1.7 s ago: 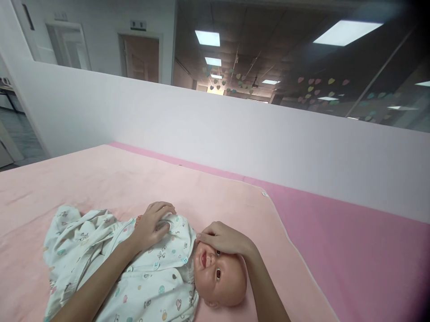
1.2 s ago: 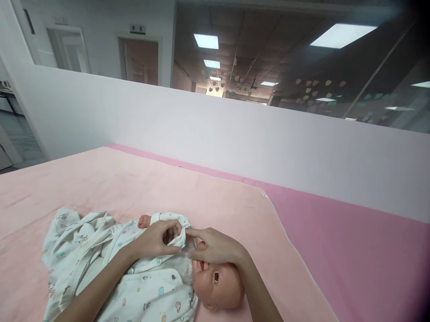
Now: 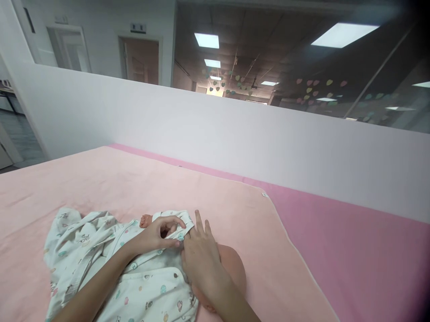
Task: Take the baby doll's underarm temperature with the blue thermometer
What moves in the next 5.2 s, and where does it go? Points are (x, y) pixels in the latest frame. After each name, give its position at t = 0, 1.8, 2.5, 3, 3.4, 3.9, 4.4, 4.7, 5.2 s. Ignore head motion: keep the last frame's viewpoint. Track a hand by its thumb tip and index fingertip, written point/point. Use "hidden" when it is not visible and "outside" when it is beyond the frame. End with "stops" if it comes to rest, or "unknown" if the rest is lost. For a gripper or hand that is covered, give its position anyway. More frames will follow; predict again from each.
blue-ended glass thermometer: hidden (188, 213) (189, 213) (187, 217) (187, 221) (186, 224) (182, 225) (185, 220) (188, 214)
right hand: (183, 247)/(183, 239) (222, 214)/(214, 207) (220, 216)/(213, 210) (219, 218)/(212, 210) (220, 218)/(212, 213) (220, 217)/(213, 213) (216, 216)/(212, 212) (217, 214)/(213, 213) (221, 209)/(216, 212)

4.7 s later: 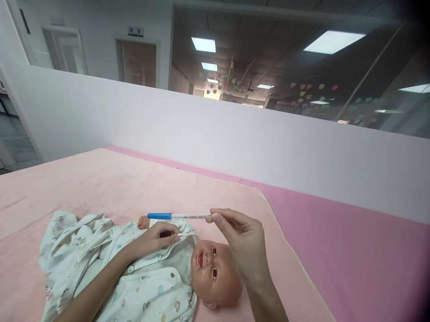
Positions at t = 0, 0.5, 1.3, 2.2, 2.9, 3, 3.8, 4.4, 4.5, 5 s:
blue-ended glass thermometer: (181, 216) (185, 212) (182, 207) (178, 228) outside outside stops
white patterned baby onesie: (140, 272) (141, 272) (140, 272) (137, 276) (126, 279) (125, 285) (117, 288) (117, 292) (117, 294) (116, 298)
left hand: (182, 236)/(180, 239) (182, 236)/(181, 240) (182, 236)/(179, 241) (180, 233)/(179, 233) (181, 252)/(186, 247) (183, 255)/(188, 250) (173, 265)/(180, 262) (166, 272)/(175, 263) (166, 271)/(174, 263) (168, 269)/(173, 265)
right hand: (213, 214)/(209, 213) (217, 208)/(212, 212) (212, 211)/(211, 205) (212, 227)/(208, 220) unknown

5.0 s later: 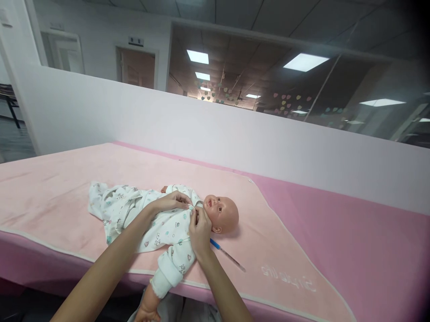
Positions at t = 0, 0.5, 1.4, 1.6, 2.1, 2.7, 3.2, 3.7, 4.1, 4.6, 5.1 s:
left hand: (191, 208)/(193, 208) (189, 208)/(191, 206) (191, 206)/(190, 204) (191, 204)/(191, 202) (176, 201)/(178, 201) (177, 202)/(178, 204) (177, 202)/(177, 204) (175, 210)/(180, 204) (175, 210)/(180, 204) (173, 208)/(177, 206) (172, 207)/(180, 199)
right hand: (195, 209)/(190, 211) (195, 209)/(191, 207) (195, 208)/(190, 207) (191, 209)/(188, 209) (182, 212)/(174, 206) (181, 205)/(177, 206) (180, 206)/(177, 205) (181, 205)/(179, 206) (180, 206)/(179, 206) (179, 207)/(177, 208) (181, 206)/(177, 204)

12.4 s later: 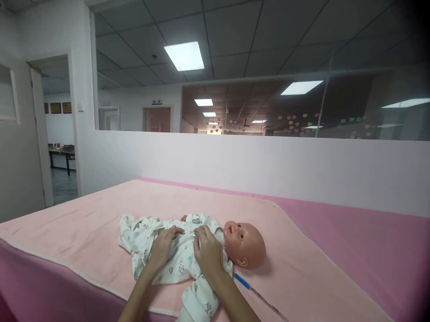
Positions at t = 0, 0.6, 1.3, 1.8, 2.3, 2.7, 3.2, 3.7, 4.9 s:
left hand: (172, 226)/(182, 232) (171, 239)/(180, 234) (174, 238)/(179, 234) (173, 236)/(178, 236) (177, 240)/(180, 238) (178, 240)/(177, 239) (176, 240)/(175, 236) (172, 240)/(173, 234) (173, 239)/(173, 229)
right hand: (198, 236)/(193, 233) (184, 241)/(180, 235) (183, 236)/(180, 237) (181, 237)/(179, 238) (182, 238)/(181, 239) (182, 236)/(180, 237) (183, 235)/(179, 236) stops

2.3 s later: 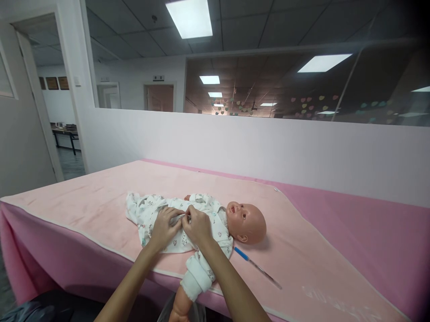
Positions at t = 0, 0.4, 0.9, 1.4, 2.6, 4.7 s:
left hand: (182, 217)/(185, 215) (183, 217)/(182, 216) (181, 217)/(181, 213) (178, 217)/(179, 212) (179, 216)/(178, 207) (100, 290)/(92, 291)

